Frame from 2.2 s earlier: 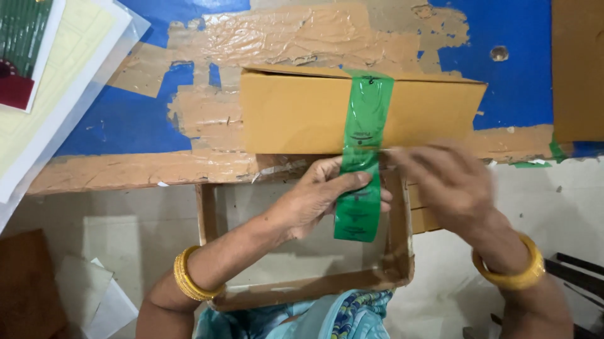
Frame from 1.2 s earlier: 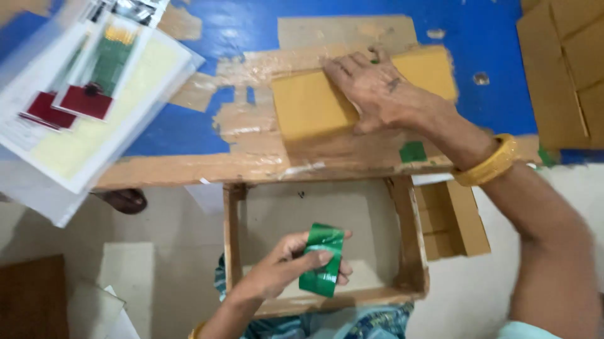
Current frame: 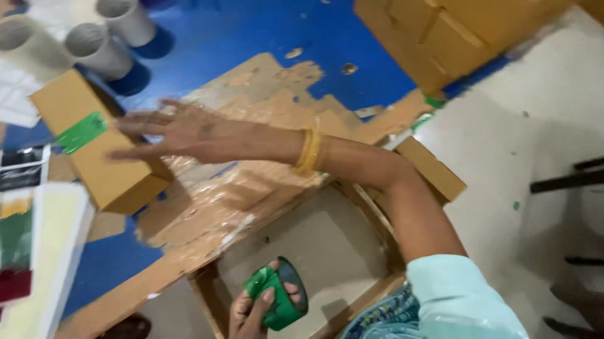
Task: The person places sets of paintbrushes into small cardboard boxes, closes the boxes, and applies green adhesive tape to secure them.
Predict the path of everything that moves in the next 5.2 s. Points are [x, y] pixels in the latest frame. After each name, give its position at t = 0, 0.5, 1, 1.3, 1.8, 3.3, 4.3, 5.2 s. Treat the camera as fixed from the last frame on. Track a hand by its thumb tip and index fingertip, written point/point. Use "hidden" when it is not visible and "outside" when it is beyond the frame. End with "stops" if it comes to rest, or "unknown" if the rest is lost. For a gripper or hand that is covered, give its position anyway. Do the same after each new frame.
green tape roll: [280, 294] [291, 291] [284, 284] [268, 281] [190, 326] [292, 276] [285, 257] [275, 256]
small brown cardboard box: hidden hidden hidden [425, 53] [244, 150] [224, 183] [244, 187] [224, 188]
left hand: [270, 291]/[273, 267] [285, 284]/[290, 260] [281, 278]/[284, 256] [268, 282]/[269, 255] [197, 330]/[186, 296] [297, 269]/[294, 247] [287, 247]/[289, 237] [269, 240]/[279, 232]

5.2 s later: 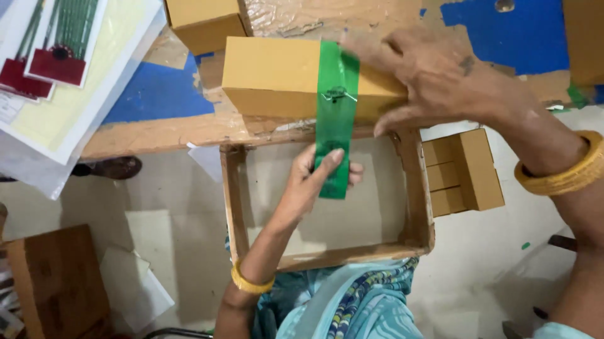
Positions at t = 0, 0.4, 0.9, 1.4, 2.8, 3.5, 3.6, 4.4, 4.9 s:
green tape roll: [332, 173] [329, 159] [332, 171] [331, 166] [327, 169] [325, 175] [314, 185] [213, 141] [363, 116]
small brown cardboard box: [323, 77] [325, 88] [341, 82] [337, 80] [337, 76] [330, 81] [328, 69] [322, 37] [384, 20]
small metal cutting blade: [496, 68] [496, 68] [496, 68] [496, 68] [313, 110] [479, 88] hidden hidden hidden
left hand: [336, 155]/[345, 153] [332, 142]/[343, 140] [338, 137]/[353, 135] [336, 132]/[354, 132] [336, 135]/[353, 141] [336, 149]/[355, 141] [326, 169]/[345, 158] [246, 154]/[239, 125] [399, 148]/[410, 102]
right hand: [380, 133]/[349, 46] [351, 150]/[335, 71] [337, 93]/[342, 35] [322, 98]/[348, 47] [352, 126]/[330, 110] [425, 61]/[451, 12] [421, 28]/outside [364, 50]/outside outside

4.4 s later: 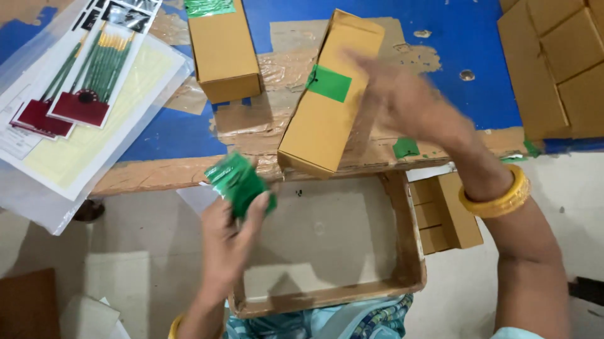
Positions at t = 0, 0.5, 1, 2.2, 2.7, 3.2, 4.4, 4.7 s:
green tape roll: [242, 186] [378, 164] [318, 104] [301, 64] [295, 66] [298, 66] [213, 127] [213, 127]
small brown cardboard box: [330, 94] [377, 79] [383, 83] [409, 89] [400, 90] [406, 98] [373, 100] [366, 114]
left hand: [268, 197]/[260, 170] [403, 190]/[412, 150] [342, 112]/[332, 82] [323, 58]/[313, 23] [317, 58]/[305, 21] [315, 53]/[303, 24] [303, 157]/[313, 80] [325, 145]/[335, 57]
right hand: [367, 106]/[345, 57] [346, 45]/[365, 22] [336, 45]/[345, 18] [358, 55]/[346, 22] [353, 68]/[346, 12] [350, 77]/[332, 23] [388, 137]/[408, 57] [377, 118]/[362, 91]

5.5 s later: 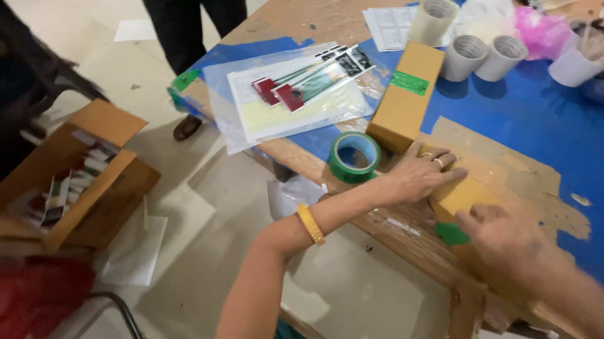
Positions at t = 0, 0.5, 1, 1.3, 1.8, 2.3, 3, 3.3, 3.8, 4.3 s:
small brown cardboard box: [481, 221] [492, 209] [486, 207] [491, 217] [477, 209] [484, 209] [490, 212] [485, 212] [491, 218] [492, 222]
left hand: [435, 199]/[467, 168] [439, 218]/[473, 163] [437, 171]/[430, 134] [435, 176]/[432, 142] [432, 180]/[423, 137] [433, 181]/[425, 146] [430, 184]/[433, 163] [427, 184]/[436, 160] [451, 163]/[450, 130] [442, 147]/[455, 140]
right hand: [476, 245]/[463, 228] [492, 281]/[490, 270] [459, 195]/[472, 164] [474, 204]/[463, 186] [444, 196]/[450, 157] [457, 196]/[450, 167] [450, 187]/[467, 159] [465, 203]/[475, 171] [496, 209]/[494, 181] [473, 182]/[483, 167]

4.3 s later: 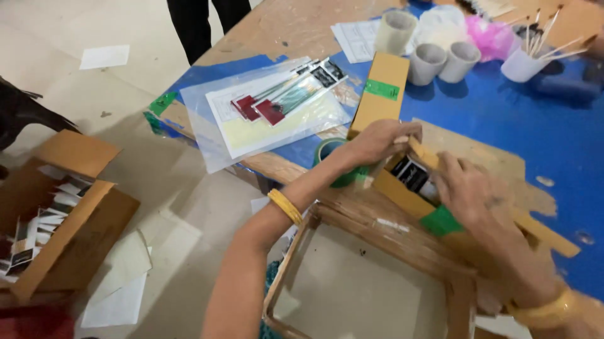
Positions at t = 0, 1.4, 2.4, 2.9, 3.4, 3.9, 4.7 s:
small brown cardboard box: [462, 207] [445, 194] [462, 210] [457, 209] [453, 200] [443, 186] [453, 202]
left hand: [404, 142]/[414, 134] [405, 132]/[419, 122] [397, 167]/[398, 155] [427, 217]/[423, 194] [415, 218]/[431, 205] [403, 214]/[419, 203] [396, 202]/[405, 179]
right hand: [437, 172]/[444, 156] [444, 149]/[446, 150] [415, 185]/[419, 152] [416, 179]/[411, 148] [405, 184]/[400, 152] [402, 182]/[394, 157] [486, 245]/[473, 218]

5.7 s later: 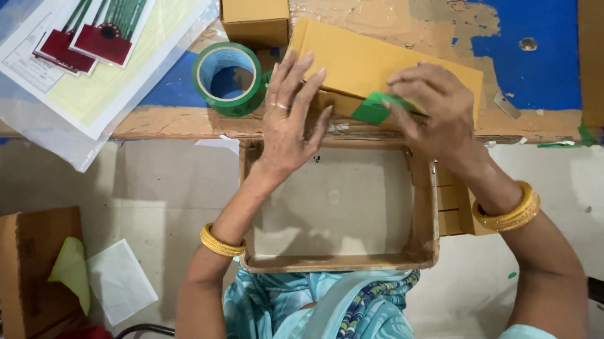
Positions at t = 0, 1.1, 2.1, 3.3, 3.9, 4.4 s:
green tape roll: [229, 79] [229, 79] [229, 79] [228, 71] [224, 141] [218, 195]
small brown cardboard box: [255, 21] [255, 21] outside outside stops
small brown cardboard box: [382, 80] [383, 76] [330, 1] outside stops
left hand: [326, 106]/[319, 68] [359, 127]/[372, 53] outside [263, 89]/[260, 80] [201, 151]/[205, 140] [188, 201]/[187, 194]
right hand: [385, 102]/[392, 95] [398, 126]/[397, 55] [343, 87]/[350, 7] [544, 165]/[586, 135] outside unknown

